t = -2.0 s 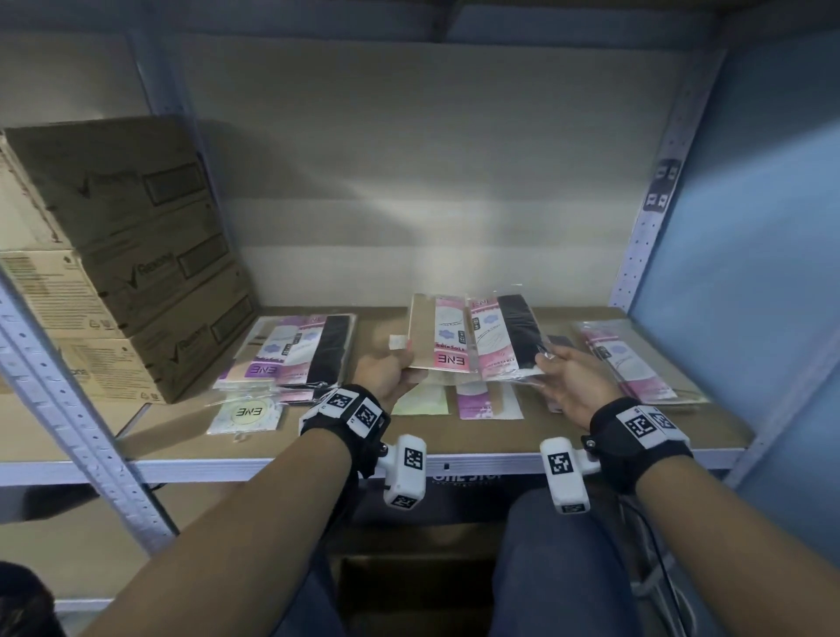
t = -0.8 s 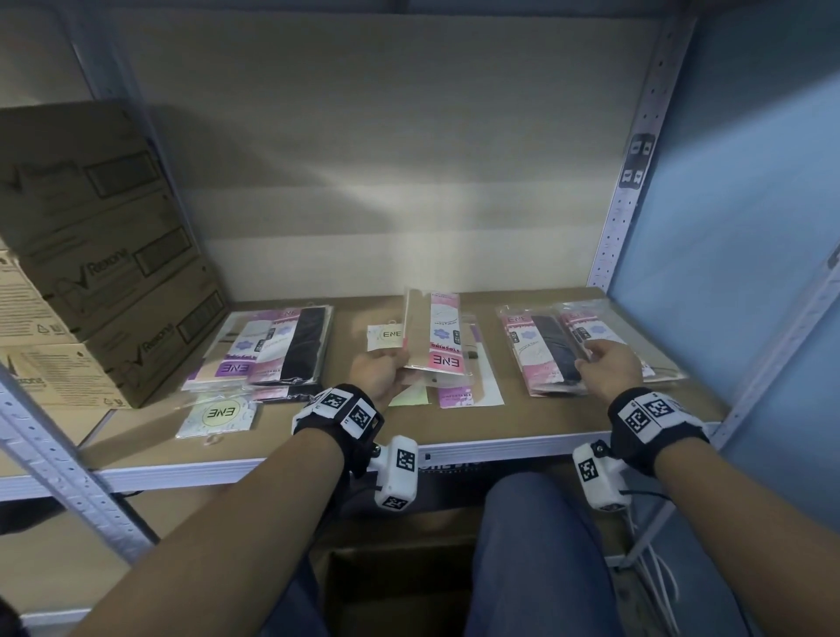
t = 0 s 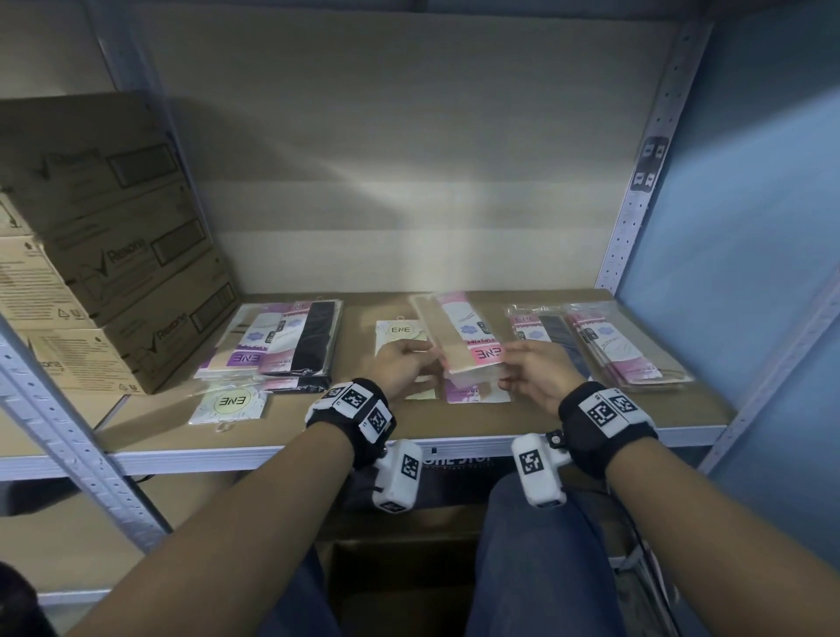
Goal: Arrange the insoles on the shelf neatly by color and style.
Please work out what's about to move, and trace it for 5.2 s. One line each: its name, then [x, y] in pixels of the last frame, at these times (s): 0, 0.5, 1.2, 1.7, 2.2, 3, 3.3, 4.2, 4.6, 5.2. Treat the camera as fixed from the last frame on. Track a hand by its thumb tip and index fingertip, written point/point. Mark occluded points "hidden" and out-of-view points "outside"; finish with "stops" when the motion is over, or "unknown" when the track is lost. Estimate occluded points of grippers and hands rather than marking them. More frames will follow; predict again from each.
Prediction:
beige insole pack with pink label: [458, 334] [450, 383] [428, 312] [456, 323] [527, 324] [604, 343] [606, 342] [628, 339] stops
left hand: [439, 356]/[433, 350] [389, 337]/[389, 339] [384, 343]/[384, 334] [433, 352]/[427, 342] [528, 343]/[519, 337] [639, 375]/[623, 359] [634, 367]/[619, 346] [369, 332]/[362, 318] [244, 363]/[237, 356] [218, 360]/[210, 371]
right hand: [501, 360]/[497, 354] [522, 361]/[505, 362] [504, 345]/[505, 343] [499, 355]/[495, 347] [587, 341]/[573, 335] [688, 376]/[676, 366] [686, 374]/[679, 359] [472, 342]/[472, 323] [360, 351]/[368, 337] [307, 364]/[327, 376]

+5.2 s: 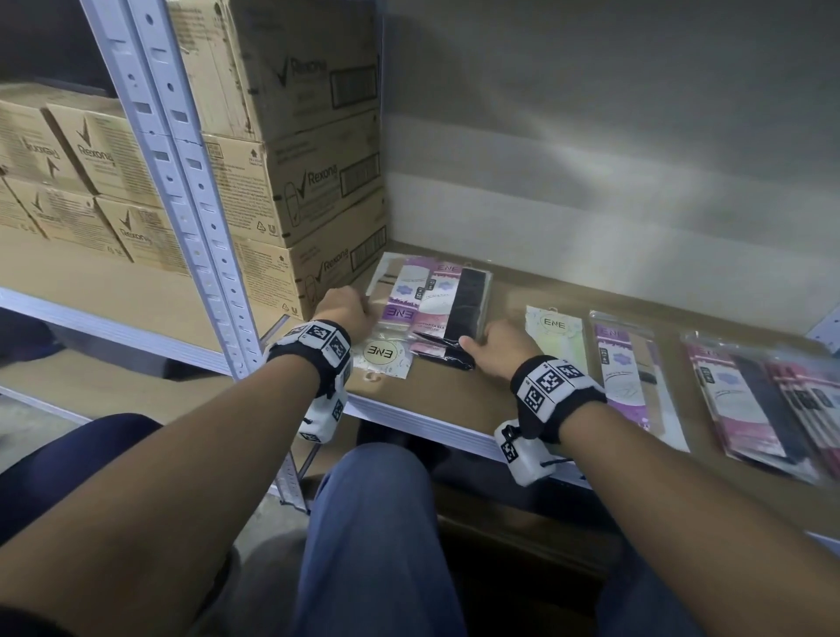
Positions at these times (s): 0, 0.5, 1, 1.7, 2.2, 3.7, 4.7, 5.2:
black insole pack with pink label: [453, 303] [457, 304] [522, 304] [699, 348] [755, 369] [765, 396] stops
beige insole pack with purple label: [398, 293] [395, 291] [432, 278] [602, 319] [646, 336] [696, 352] [643, 403] [648, 331]
left hand: [377, 307]/[364, 315] [379, 313]/[353, 299] [411, 304]/[408, 291] [583, 351]/[573, 331] [629, 369]/[621, 349] [674, 393]/[663, 372] [586, 349]/[588, 348] [605, 370]/[599, 357]
right hand: [463, 337]/[483, 356] [479, 337]/[490, 332] [560, 333]/[565, 323] [752, 411]/[748, 390] [818, 437]/[816, 415] [731, 411]/[734, 405] [767, 415]/[802, 384] [680, 398]/[681, 386]

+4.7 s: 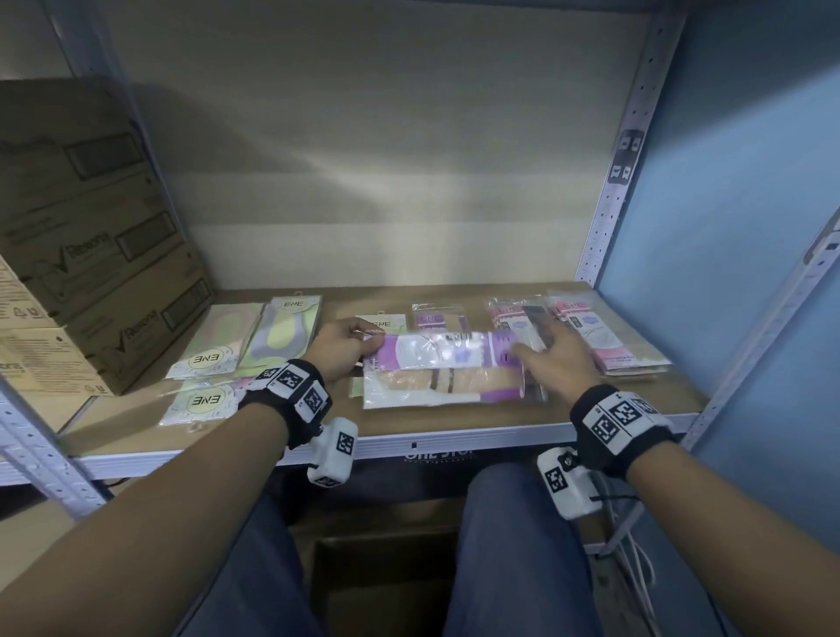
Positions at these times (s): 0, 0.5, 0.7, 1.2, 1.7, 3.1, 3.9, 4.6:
beige insole pack with purple label: [444, 368] [425, 310] [436, 312] [449, 341] [431, 341] stops
green pack with pink insoles: [218, 340] [218, 340] [218, 340] [218, 340] [218, 340] [218, 340] [228, 324] [375, 307]
green pack with gray-blue insoles: [282, 332] [282, 332] [282, 332] [282, 332] [282, 332] [282, 332] [318, 318] [447, 308]
left hand: [382, 339]/[382, 337] [401, 351]/[390, 341] [418, 348]/[403, 337] [441, 373]/[434, 366] [414, 352]/[410, 338] [188, 366]/[162, 381] [195, 341]/[195, 338] [347, 338]/[339, 336]
right hand: [514, 346]/[535, 317] [457, 354]/[460, 345] [473, 355]/[476, 339] [488, 371]/[484, 371] [476, 356]/[469, 345] [290, 361]/[306, 362] [356, 336]/[352, 329] [486, 346]/[482, 335]

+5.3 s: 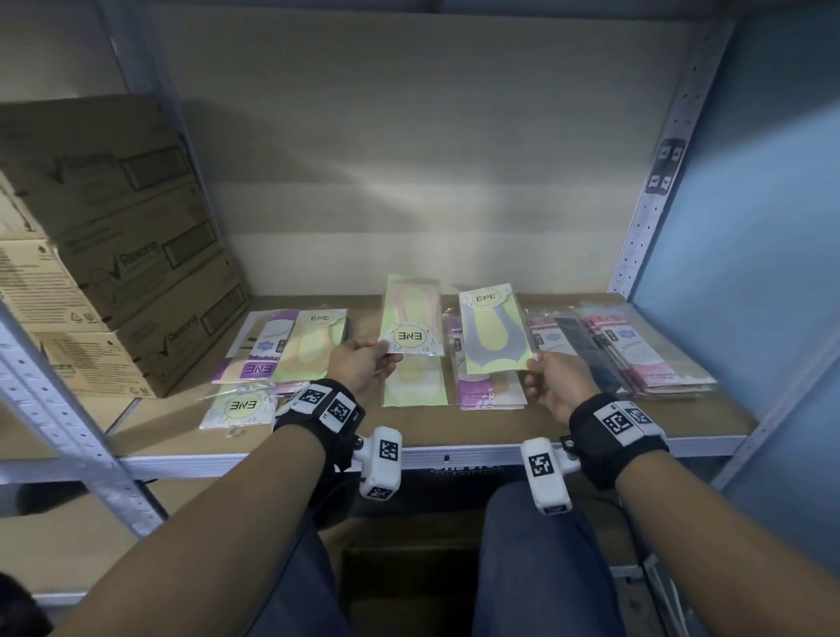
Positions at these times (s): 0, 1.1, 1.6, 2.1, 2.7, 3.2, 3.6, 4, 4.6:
green pack with pink insoles: [412, 315] [333, 321] [370, 317] [410, 324] [414, 388] [398, 349] [403, 337] [411, 348] [408, 359]
green pack with gray-blue insoles: [493, 330] [374, 362] [375, 387] [375, 387] [375, 387] [375, 387] [375, 387] hidden hidden
left hand: [386, 345]/[379, 343] [305, 355]/[298, 353] [342, 354]/[336, 350] [384, 361]/[379, 359] [342, 338]/[340, 342] [335, 355]/[337, 351] [374, 370]/[367, 358] [393, 371]/[378, 361] [381, 374]/[373, 362]
right hand: [533, 370]/[526, 357] [445, 383]/[442, 378] [440, 364]/[437, 370] [437, 362]/[440, 355] [478, 348]/[461, 351] [483, 343]/[491, 338] [429, 366]/[435, 356] [440, 369]/[447, 355] [431, 367]/[434, 357]

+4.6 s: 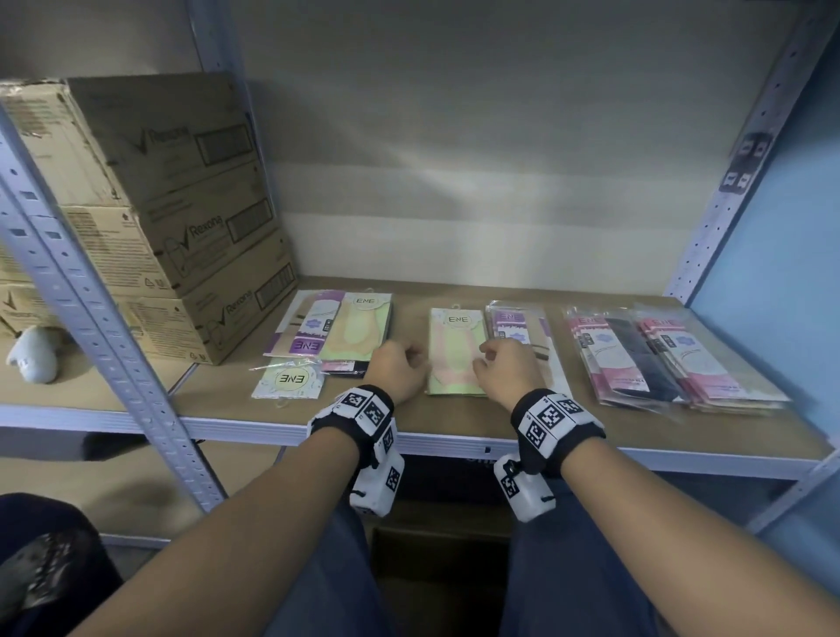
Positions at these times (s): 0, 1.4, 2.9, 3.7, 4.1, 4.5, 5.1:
green pack with orange insoles: [357, 327] [338, 316] [537, 327] [460, 345] stops
beige insole pack with purple label: [306, 324] [300, 321] [449, 309] [374, 316] [391, 322] [442, 311] [461, 343]
left hand: [427, 360]/[419, 347] [282, 338]/[272, 345] [418, 343]/[415, 334] [346, 351]/[343, 342] [362, 357]/[360, 349] [409, 350]/[408, 337] [405, 315]/[395, 302]
right hand: [478, 358]/[480, 348] [383, 336]/[385, 334] [564, 362]/[562, 351] [487, 368]/[491, 360] [490, 368]/[493, 371] [481, 341]/[480, 349] [526, 348]/[512, 342]

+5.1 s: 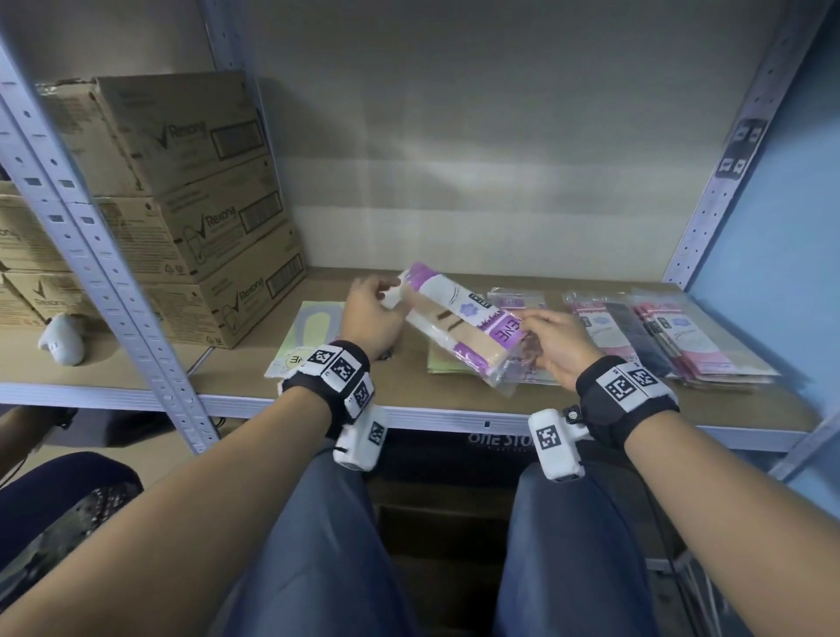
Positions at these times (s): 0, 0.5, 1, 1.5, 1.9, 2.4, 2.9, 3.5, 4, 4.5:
beige insole pack with purple label: [459, 322] [464, 352] [430, 273] [495, 302] [532, 320] [532, 333] [520, 332] stops
green pack with gray-blue insoles: [308, 336] [308, 336] [308, 336] [308, 336] [308, 336] [308, 336] [308, 336] [308, 336] [308, 336] [305, 319]
left hand: [406, 296]/[397, 285] [408, 321]/[402, 325] [414, 306]/[400, 301] [477, 332]/[461, 315] [526, 357]/[510, 348] [522, 368]/[503, 365] [453, 337]/[442, 319] [296, 352]/[281, 344] [292, 364]/[273, 367] [286, 330]/[280, 326]
right hand: [521, 326]/[508, 321] [530, 315]/[528, 308] [479, 323]/[479, 318] [522, 338]/[531, 330] [568, 356]/[576, 355] [571, 368]/[572, 374] [512, 343]/[510, 331] [387, 341]/[395, 345] [370, 353]/[383, 349] [376, 321]/[388, 313]

